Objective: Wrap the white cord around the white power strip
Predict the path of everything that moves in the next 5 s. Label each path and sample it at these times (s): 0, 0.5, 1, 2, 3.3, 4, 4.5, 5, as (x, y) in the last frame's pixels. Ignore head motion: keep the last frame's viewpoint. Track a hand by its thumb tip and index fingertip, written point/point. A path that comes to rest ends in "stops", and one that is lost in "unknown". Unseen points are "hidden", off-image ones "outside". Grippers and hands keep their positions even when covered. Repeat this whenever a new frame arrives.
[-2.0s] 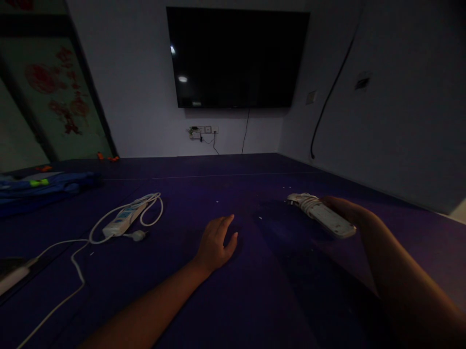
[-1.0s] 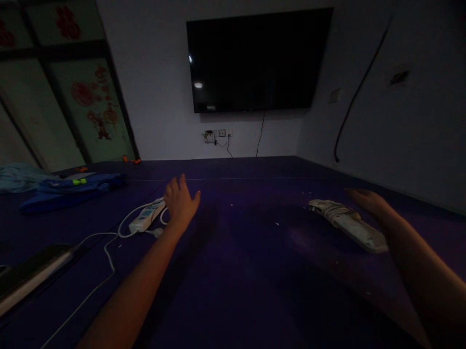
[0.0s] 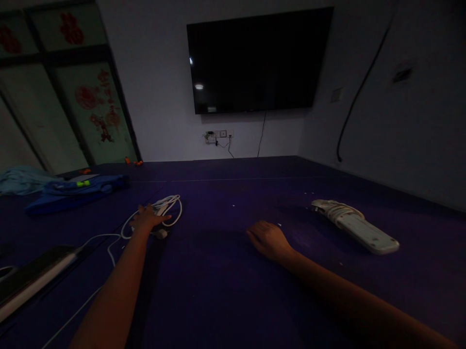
white corded power strip with blue sockets: (154, 212) (155, 212) (156, 211) (226, 203) (233, 218) (234, 221) stops
left hand: (170, 216)/(148, 205) (162, 216)/(148, 208) (158, 216)/(149, 210) (217, 213)/(219, 195) (229, 227)/(227, 211) (230, 230)/(229, 212) stops
right hand: (249, 233)/(250, 236) (249, 233)/(249, 236) (250, 233)/(249, 236) (254, 227)/(254, 208) (251, 230)/(250, 219) stops

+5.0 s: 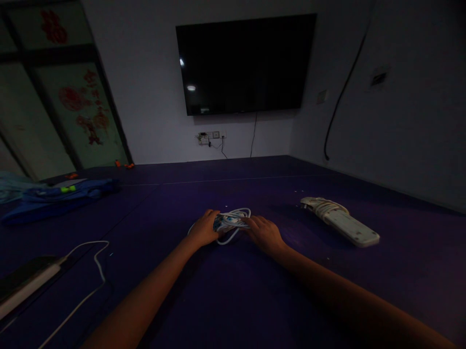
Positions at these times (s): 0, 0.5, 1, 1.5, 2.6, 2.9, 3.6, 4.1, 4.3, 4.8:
left hand: (222, 233)/(221, 213) (227, 242)/(224, 212) (223, 251)/(234, 218) (229, 243)/(233, 219) (230, 228)/(224, 224) (233, 231)/(225, 223) (223, 215)/(222, 220) (220, 211)/(222, 216) (214, 205)/(215, 210) (195, 190)/(194, 195)
right hand: (243, 229)/(242, 221) (245, 227)/(242, 219) (247, 226)/(242, 217) (248, 226)/(243, 215) (244, 232)/(238, 217) (244, 232)/(238, 216) (249, 229)/(235, 220) (250, 230)/(232, 224) (248, 233)/(232, 227) (240, 240)/(237, 231)

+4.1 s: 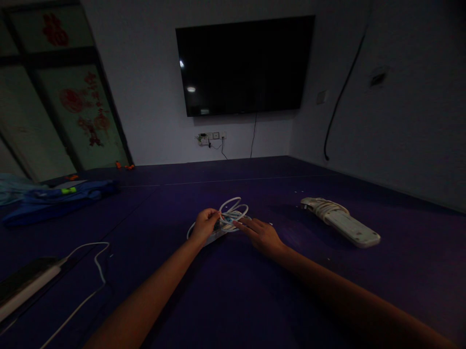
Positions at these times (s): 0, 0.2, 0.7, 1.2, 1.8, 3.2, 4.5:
left hand: (220, 212)/(222, 217) (214, 206)/(215, 210) (195, 191)/(194, 196) (172, 190)/(172, 192) (167, 190)/(166, 191) (206, 190)/(206, 185) (214, 216)/(211, 219)
right hand: (250, 231)/(232, 224) (249, 233)/(232, 227) (240, 241)/(237, 232) (239, 236)/(248, 238) (241, 235)/(248, 238) (221, 184)/(219, 183) (225, 164)/(217, 172)

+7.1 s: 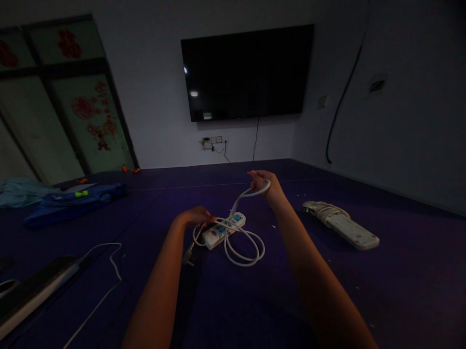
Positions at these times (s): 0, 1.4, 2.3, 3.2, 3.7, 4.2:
left hand: (217, 221)/(209, 226) (212, 194)/(210, 195) (122, 173)/(112, 175) (124, 172)/(112, 175) (147, 166)/(138, 171) (157, 166)/(147, 170)
right hand: (248, 171)/(246, 177) (246, 195)/(245, 193) (257, 207)/(260, 209) unknown

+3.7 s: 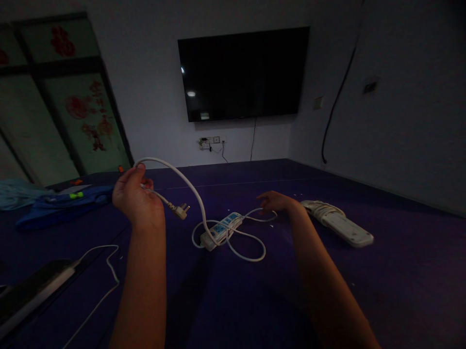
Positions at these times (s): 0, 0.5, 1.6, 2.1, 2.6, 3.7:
left hand: (145, 167)/(135, 172) (155, 167)/(145, 171) (137, 170)/(127, 172) (144, 169)/(135, 175) (170, 173)/(165, 173) (241, 214)/(230, 215)
right hand: (261, 215)/(255, 200) (239, 223)/(230, 208) (234, 223)/(235, 224) (219, 210)/(225, 214) (216, 202)/(213, 201) unknown

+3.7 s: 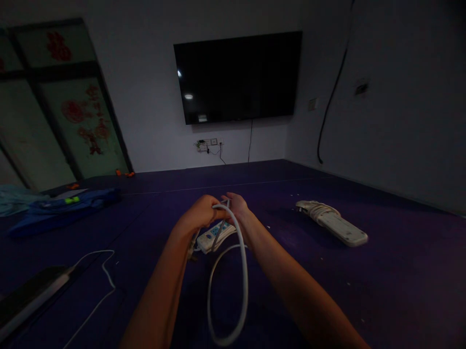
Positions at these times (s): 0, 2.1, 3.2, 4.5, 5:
left hand: (236, 217)/(226, 217) (196, 184)/(183, 176) (145, 172)/(148, 175) (150, 172)/(153, 173) (148, 172)/(153, 173)

